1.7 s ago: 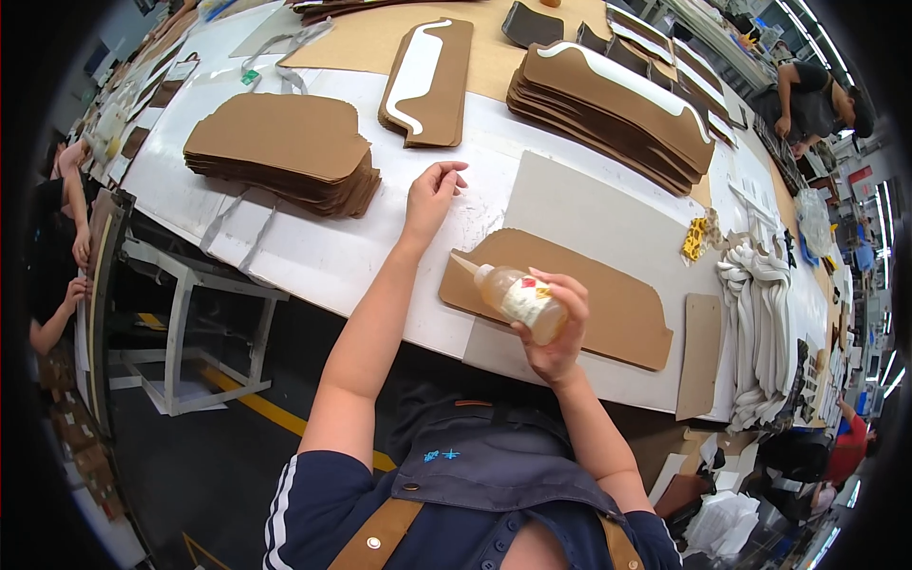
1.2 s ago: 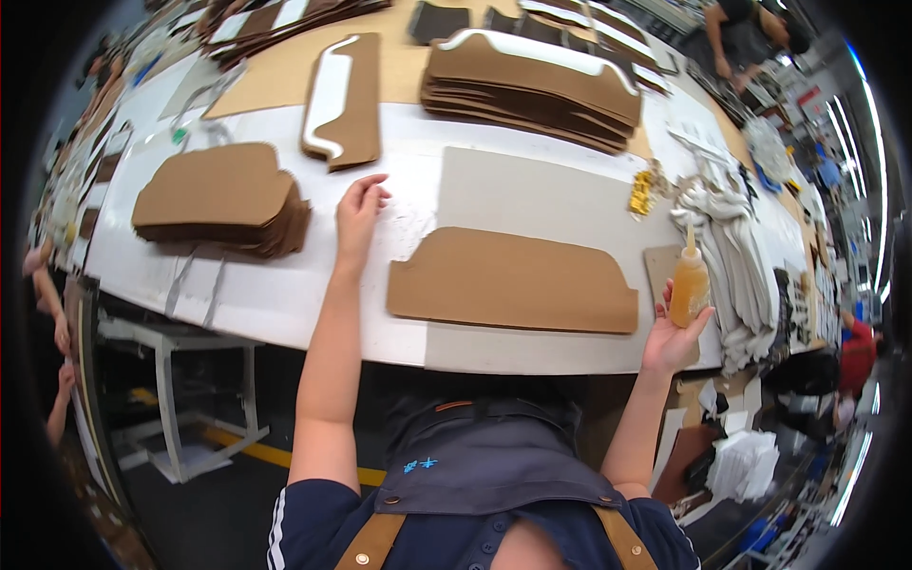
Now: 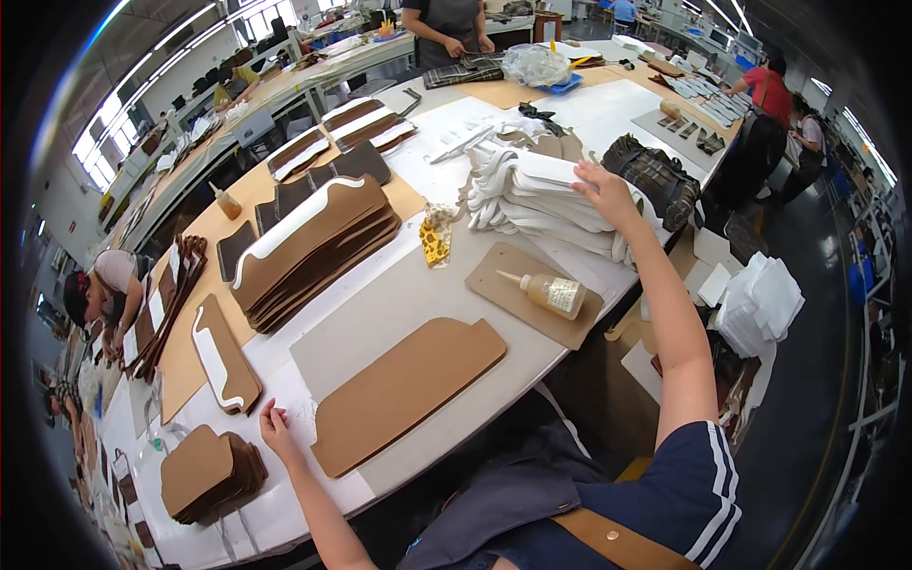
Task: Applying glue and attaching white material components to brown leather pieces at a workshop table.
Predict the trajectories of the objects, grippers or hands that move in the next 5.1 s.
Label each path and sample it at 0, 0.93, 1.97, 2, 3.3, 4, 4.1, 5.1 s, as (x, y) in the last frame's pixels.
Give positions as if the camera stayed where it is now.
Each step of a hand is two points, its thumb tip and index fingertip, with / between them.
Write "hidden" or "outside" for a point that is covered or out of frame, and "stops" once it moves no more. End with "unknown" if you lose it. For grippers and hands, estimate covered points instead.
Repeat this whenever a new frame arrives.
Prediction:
white strip with curved ends: (549, 172) (553, 167) (413, 424) (412, 432) (388, 380) stops
left hand: (271, 410)/(273, 400) (270, 401)/(274, 389) (431, 446)/(430, 408) (429, 440)/(429, 404) (348, 405)/(358, 386) stops
right hand: (571, 185)/(574, 167) (584, 163)/(588, 163) (461, 451)/(444, 441) (464, 460)/(444, 451) (427, 350)/(407, 350) stops

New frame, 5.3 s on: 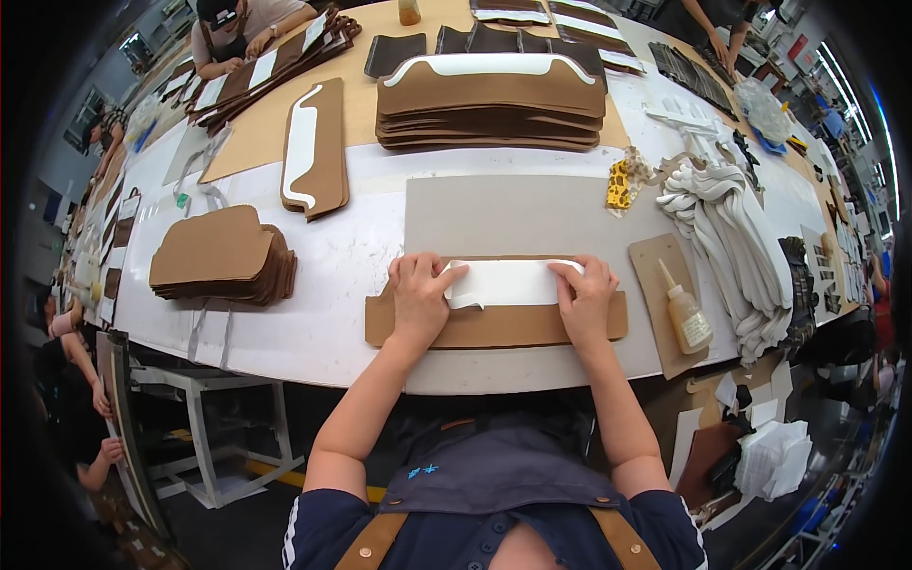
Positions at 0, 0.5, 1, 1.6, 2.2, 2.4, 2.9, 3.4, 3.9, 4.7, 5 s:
white strip with curved ends: (503, 282) (510, 281) (509, 281) (510, 280) (484, 281) (489, 280) (492, 280) (487, 280) (500, 279) (509, 278) (508, 280)
left hand: (436, 284)/(463, 270) (433, 284)/(463, 270) (433, 284)/(461, 270) (440, 286)/(464, 265) (551, 299)/(578, 273) (554, 298)/(585, 274) (580, 315)/(592, 285) (586, 323)/(596, 288) (441, 267)/(432, 237) (406, 271)/(389, 249) (403, 273)/(386, 250)
right hand: (565, 279)/(556, 267) (575, 272)/(577, 268) (574, 271)/(576, 269) (577, 270)/(579, 264) (607, 295)/(618, 276) (616, 305)/(624, 289) (610, 314)/(611, 302) (610, 315)/(611, 300) (620, 317)/(621, 301) (465, 308)/(453, 279) (454, 310)/(441, 279)

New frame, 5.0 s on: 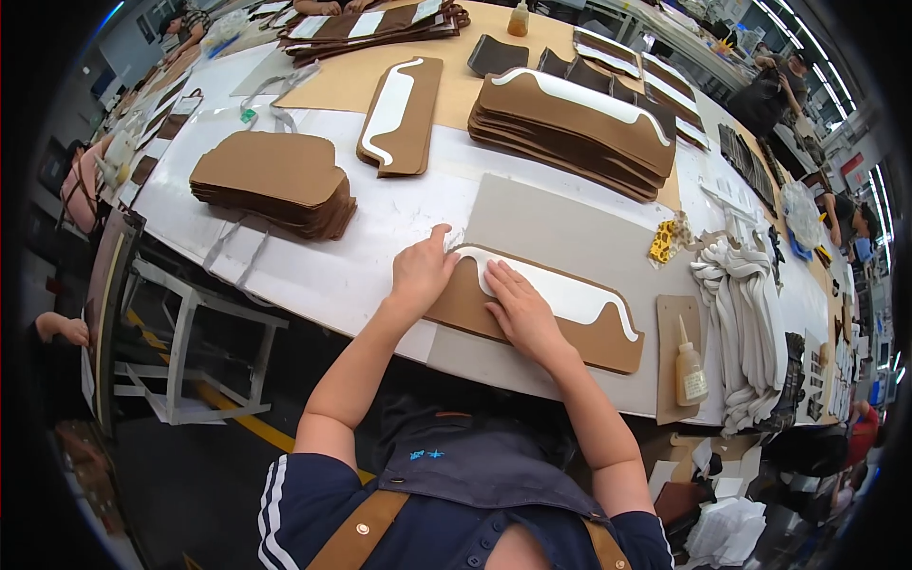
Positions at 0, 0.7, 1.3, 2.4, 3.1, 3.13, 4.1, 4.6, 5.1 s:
white strip with curved ends: (549, 292) (549, 291) (547, 290) (529, 286) (533, 287) stops
left hand: (455, 255)/(446, 229) (457, 256)/(448, 227) (441, 266)/(429, 234) (426, 298)/(432, 276) (424, 297)/(426, 276) (423, 297)/(425, 276) (496, 298)/(495, 260) (477, 313)/(468, 268) (450, 309)/(439, 268)
right hand: (493, 304)/(491, 271) (486, 288)/(479, 261) (478, 284)/(465, 260) (471, 294)/(451, 270) (456, 302)/(443, 276) (456, 302)/(443, 275) (504, 314)/(521, 270) (557, 328)/(597, 294) (574, 287)/(575, 276)

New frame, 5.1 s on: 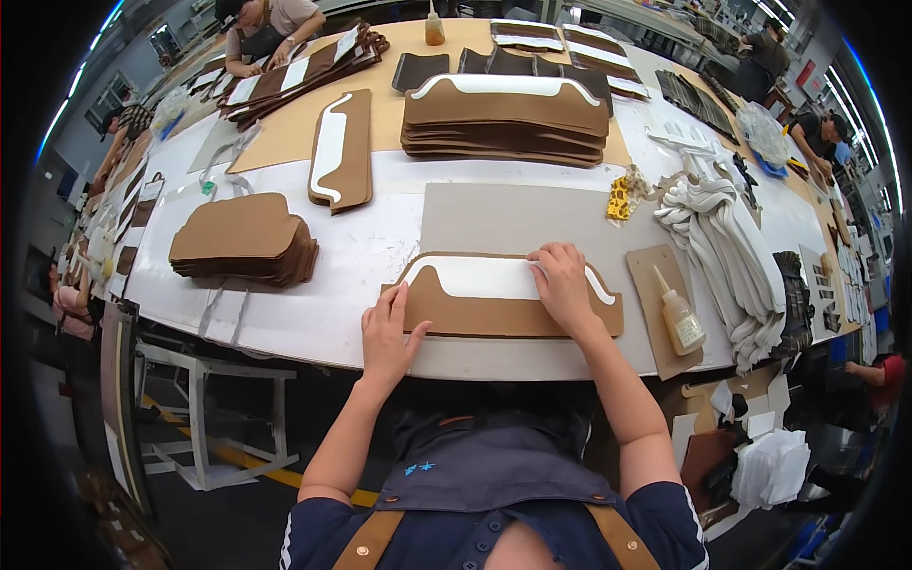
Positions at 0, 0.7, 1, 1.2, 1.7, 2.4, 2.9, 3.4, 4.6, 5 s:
clear squeeze bottle of amber glue: (681, 322) (681, 322) (681, 322) (681, 322) (681, 322) (681, 322) (681, 322) (705, 322) (665, 338) (659, 339)
brown leather panel: (502, 301) (491, 298) (490, 293) (502, 250) (509, 214) (499, 216) stops
white strip with curved ends: (496, 278) (491, 276) (492, 274) (500, 230) (509, 196) (499, 195) stops
yellow patterned scrap: (620, 199) (620, 199) (620, 199) (620, 199) (620, 199) (663, 180) (642, 193) stops
right hand: (537, 267)/(534, 257) (530, 260)/(532, 256) (533, 258)/(534, 253) (541, 210)/(542, 208) (499, 233)/(516, 194) (633, 191)/(653, 181) (702, 324)/(722, 313) (713, 338)/(716, 328) (665, 345)/(690, 332) (658, 345)/(683, 332)

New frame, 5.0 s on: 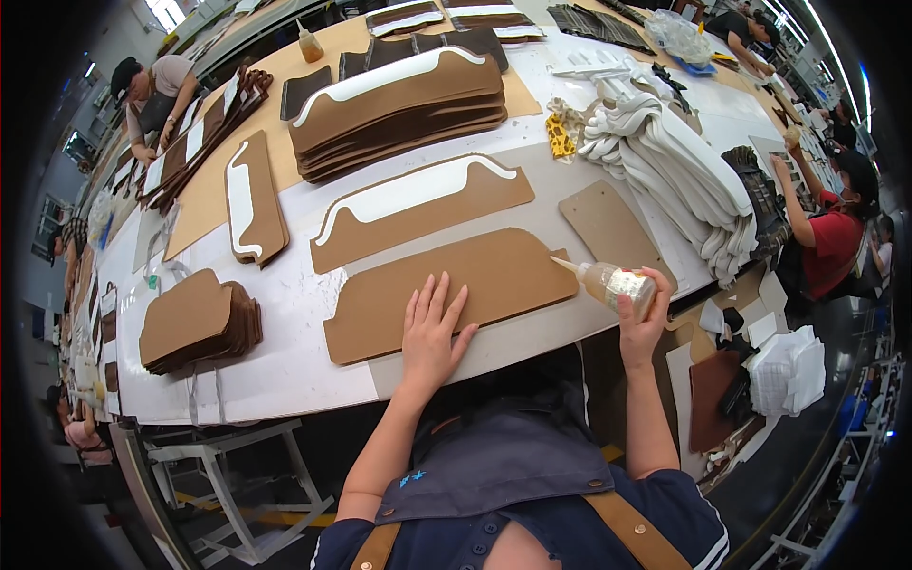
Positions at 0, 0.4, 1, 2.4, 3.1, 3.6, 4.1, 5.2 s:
clear squeeze bottle of amber glue: (617, 286) (602, 280) (579, 267) (483, 271) (410, 286) (385, 288) (376, 296) (474, 222)
left hand: (474, 325)/(464, 288) (474, 325)/(465, 287) (384, 347)/(384, 329) (319, 359)/(322, 347) (325, 361)/(326, 347) (329, 361)/(329, 347) (328, 361)/(329, 347) (314, 366)/(311, 352)
right hand: (620, 292)/(644, 269) (600, 289)/(630, 264) (576, 276)/(607, 247) (488, 284)/(512, 249) (421, 298)/(431, 259) (400, 300)/(401, 258) (393, 309)/(389, 263) (545, 214)/(512, 195)

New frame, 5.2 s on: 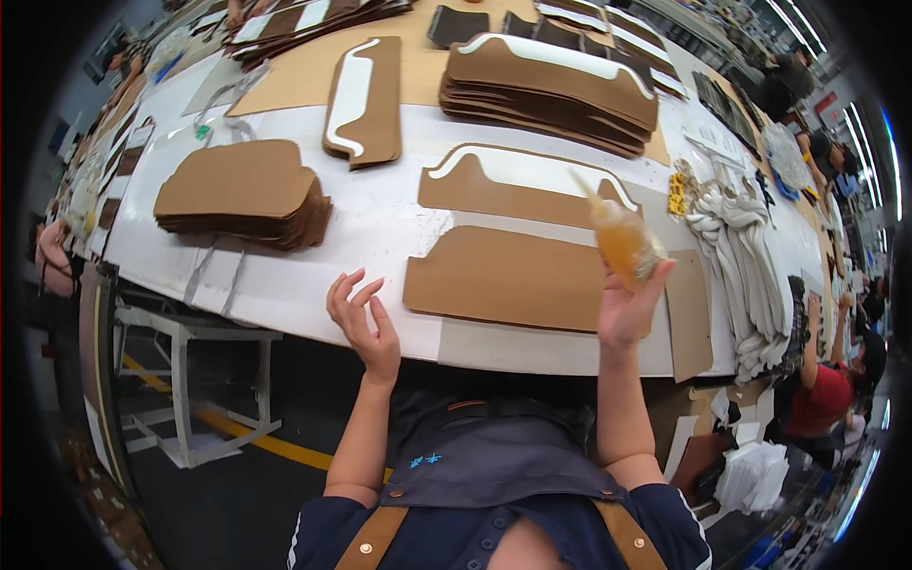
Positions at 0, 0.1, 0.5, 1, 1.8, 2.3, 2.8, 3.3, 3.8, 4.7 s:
clear squeeze bottle of amber glue: (624, 239) (679, 260) (705, 336) (704, 328) (711, 335) stops
white strip with curved ends: hidden hidden hidden hidden (766, 252) (765, 244) (773, 248) (536, 343) (494, 305) (537, 269)
left hand: (373, 299)/(378, 282) (371, 300)/(376, 284) (371, 294)/(381, 283) (371, 291)/(380, 280) (365, 287)/(375, 279) (365, 288)/(376, 280) (383, 300)/(391, 286) (512, 317)/(529, 307) (439, 290)/(424, 270) (489, 261)/(499, 238)
right hand: (673, 262)/(645, 230) (717, 284)/(697, 255) (722, 354)/(719, 348) (730, 338)/(715, 323) (774, 275)/(781, 269) (773, 274)/(774, 272) (791, 278)/(789, 279) (563, 368)/(579, 353) (585, 321)/(587, 315) (594, 278)/(601, 270)

